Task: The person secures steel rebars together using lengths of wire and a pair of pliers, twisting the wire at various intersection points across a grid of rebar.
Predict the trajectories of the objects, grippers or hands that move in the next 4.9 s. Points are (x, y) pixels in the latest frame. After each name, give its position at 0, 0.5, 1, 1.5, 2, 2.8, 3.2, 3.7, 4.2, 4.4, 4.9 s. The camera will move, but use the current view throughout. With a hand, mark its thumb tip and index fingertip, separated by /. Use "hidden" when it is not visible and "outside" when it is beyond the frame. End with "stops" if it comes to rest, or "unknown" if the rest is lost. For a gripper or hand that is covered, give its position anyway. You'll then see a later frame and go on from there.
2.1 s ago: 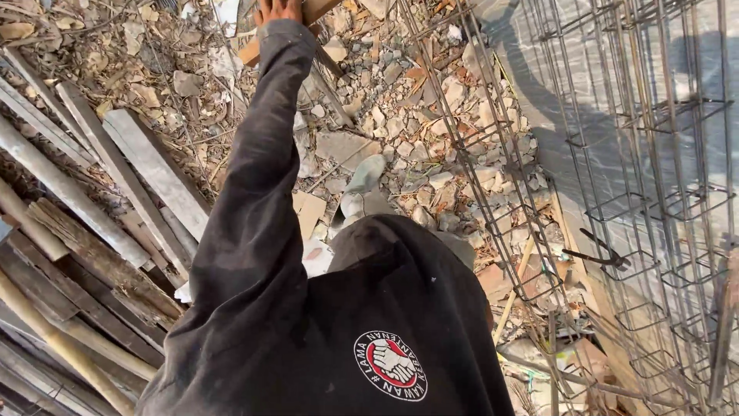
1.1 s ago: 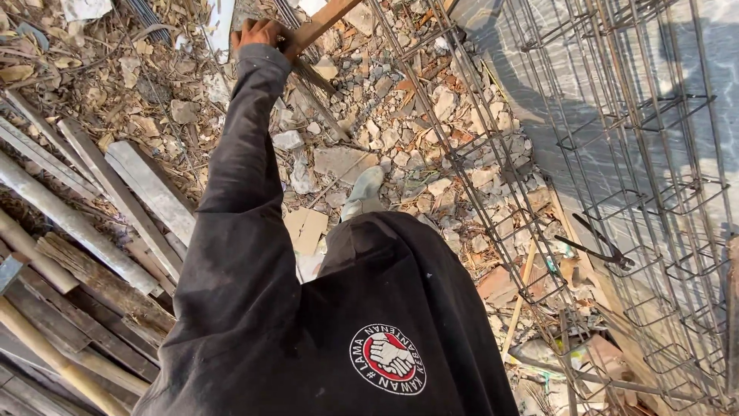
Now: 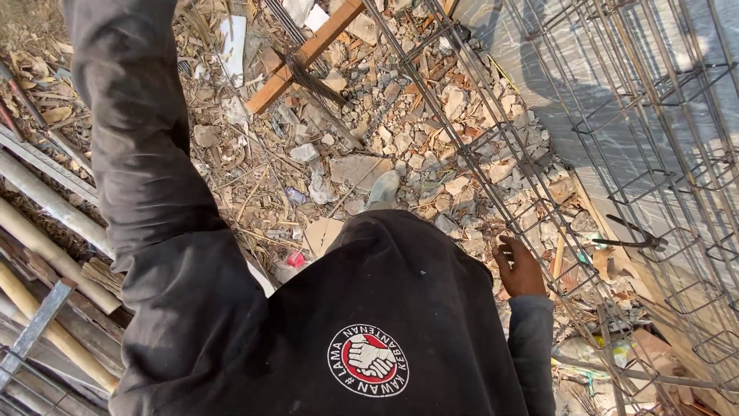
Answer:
length of thin tie wire: hidden (469, 197) (494, 199) (486, 179) (475, 186) (491, 208) (482, 214) (475, 206) (469, 202) (481, 209) (480, 197)
right hand: (494, 250)/(500, 236) (507, 212)/(478, 172) (508, 197)/(517, 188) (440, 217)/(459, 226) (421, 240)/(447, 246) (398, 278)/(410, 271) (400, 285)/(416, 281) (413, 278)/(429, 271) (429, 282)/(437, 281) (440, 285)/(445, 283) (451, 271)/(471, 256)

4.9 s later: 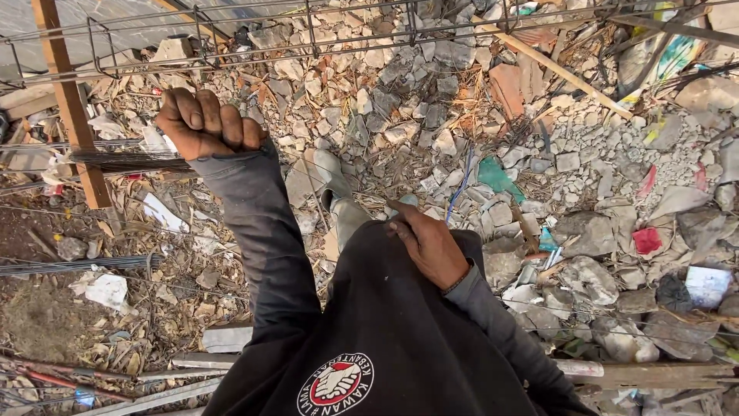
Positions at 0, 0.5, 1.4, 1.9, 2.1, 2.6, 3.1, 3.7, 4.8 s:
length of thin tie wire: (323, 173) (326, 174) (342, 184) (333, 182) (342, 179) (281, 195) (280, 187) (374, 196) (444, 160)
left hand: (155, 100)/(193, 121) (156, 114)/(195, 126) (313, 158)/(298, 136) (308, 160)/(309, 148) (312, 159)/(317, 158) (259, 202)/(265, 191) (261, 191)/(268, 190) (229, 146)/(246, 150) (427, 178)/(429, 173)
right hand: (396, 226)/(393, 199) (400, 220)/(395, 212) (381, 212)/(372, 206) (371, 207)/(363, 201) (387, 205)/(380, 194) (421, 215)/(412, 221) (473, 219)/(468, 225) (467, 241)/(456, 243) (462, 166)/(457, 158)

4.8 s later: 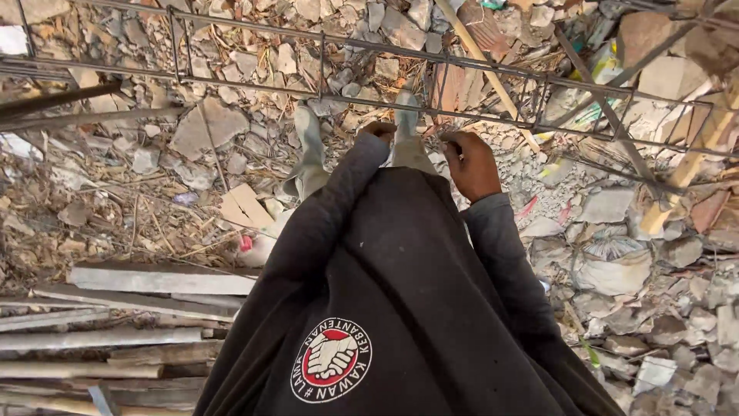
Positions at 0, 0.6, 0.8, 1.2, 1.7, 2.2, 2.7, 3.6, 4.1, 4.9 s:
long-handled steel pliers: outside outside outside outside outside outside outside outside outside (442, 77)
length of thin tie wire: (418, 134) (381, 122) (388, 125) (390, 128) (409, 144) (397, 146) (387, 139) (434, 134) (457, 146) (421, 114)
left hand: (390, 146)/(393, 141) (381, 134)/(378, 132) (386, 140)/(384, 137) (387, 137)/(383, 139) (405, 137)/(401, 136) (391, 139)/(385, 139) (391, 140)/(385, 140) (442, 169)/(444, 162) (397, 22)/(389, 12) unknown
right hand: (443, 150)/(440, 139) (388, 113)/(385, 106) (386, 108)/(387, 100) (391, 110)/(398, 104) (423, 145)/(426, 143) (419, 150)/(424, 150) (403, 127)/(400, 119) (444, 121)/(442, 125) (461, 189)/(453, 186) (484, 119)/(535, 65)

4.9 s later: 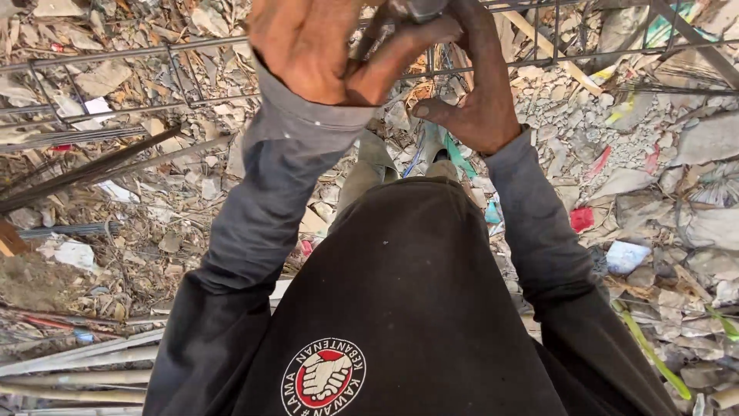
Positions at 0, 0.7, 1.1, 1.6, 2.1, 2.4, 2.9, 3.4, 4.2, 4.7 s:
long-handled steel pliers: (392, 59) (430, 116) (402, 106) (404, 113) (391, 100) (376, 123) (387, 135) (405, 133) (443, 102) (440, 128)
length of thin tie wire: (409, 95) (365, 78) (379, 77) (393, 82) (391, 86) (371, 86) (368, 88) (390, 95) (433, 93) (440, 87)
right hand: (426, 115)/(461, 39) (438, 159)/(442, 118) (404, 140)/(406, 108) (404, 145)/(409, 109) (378, 136)/(384, 115) (388, 127)/(375, 140) (373, 153)/(386, 135) (412, 151)/(396, 164) (446, 132)/(457, 129) (456, 132)/(438, 147)

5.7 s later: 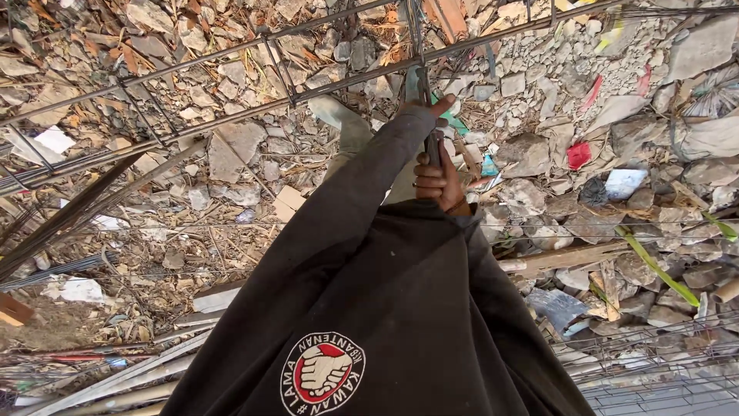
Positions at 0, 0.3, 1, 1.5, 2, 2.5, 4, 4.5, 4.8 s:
long-handled steel pliers: (430, 127) (426, 95) (437, 122) (438, 120) (426, 113) (445, 131) (575, 9) (533, 27) (511, 37)
length of thin tie wire: (421, 72) (428, 66) (425, 75) (418, 78) (425, 74) (452, 89) (334, 86) (311, 83) (329, 56)
left hand: (448, 98)/(437, 107) (447, 104)/(433, 120) (439, 101)/(456, 105) (434, 101)/(457, 106) (450, 106)/(450, 125) (465, 112)/(453, 124) (330, 86)/(330, 82) (310, 85)/(311, 80) (320, 64)/(326, 60)
right hand: (440, 148)/(421, 146) (431, 159)/(420, 150) (423, 172)/(458, 136) (441, 174)/(458, 128) (429, 153)/(412, 158) (462, 152)/(433, 166) (565, 13)/outside (458, 54)/(460, 32) (333, 34)/(332, 25)

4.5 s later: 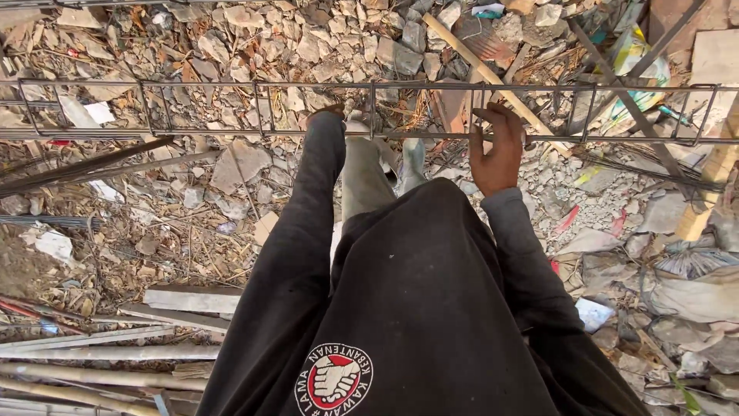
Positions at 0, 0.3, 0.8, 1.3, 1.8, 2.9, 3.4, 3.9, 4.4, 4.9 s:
long-handled steel pliers: (530, 138) (510, 140) (510, 140) (510, 140) (510, 140) (510, 140) (510, 140) (510, 140) (510, 140) (508, 84)
length of thin tie wire: (344, 113) (370, 95) (383, 91) (374, 98) (365, 91) (365, 77) (354, 84) (343, 91) (351, 136) (358, 148)
left hand: (343, 115)/(344, 112) (359, 101)/(365, 99) (380, 96)/(379, 102) (380, 95)/(381, 98) (364, 88)/(360, 93) (362, 91)/(359, 86) (410, 31)/(415, 23) (337, 85)/(338, 83) (347, 165)/(347, 163) (352, 192)/(352, 192)
right hand: (474, 126)/(481, 110) (382, 78)/(384, 73) (382, 58)/(386, 57) (366, 99)/(364, 90) (370, 97)/(371, 72) (369, 88)/(370, 79) (368, 85)/(358, 74) (356, 79)/(350, 65) (358, 76)/(361, 68) (489, 95)/(505, 78)

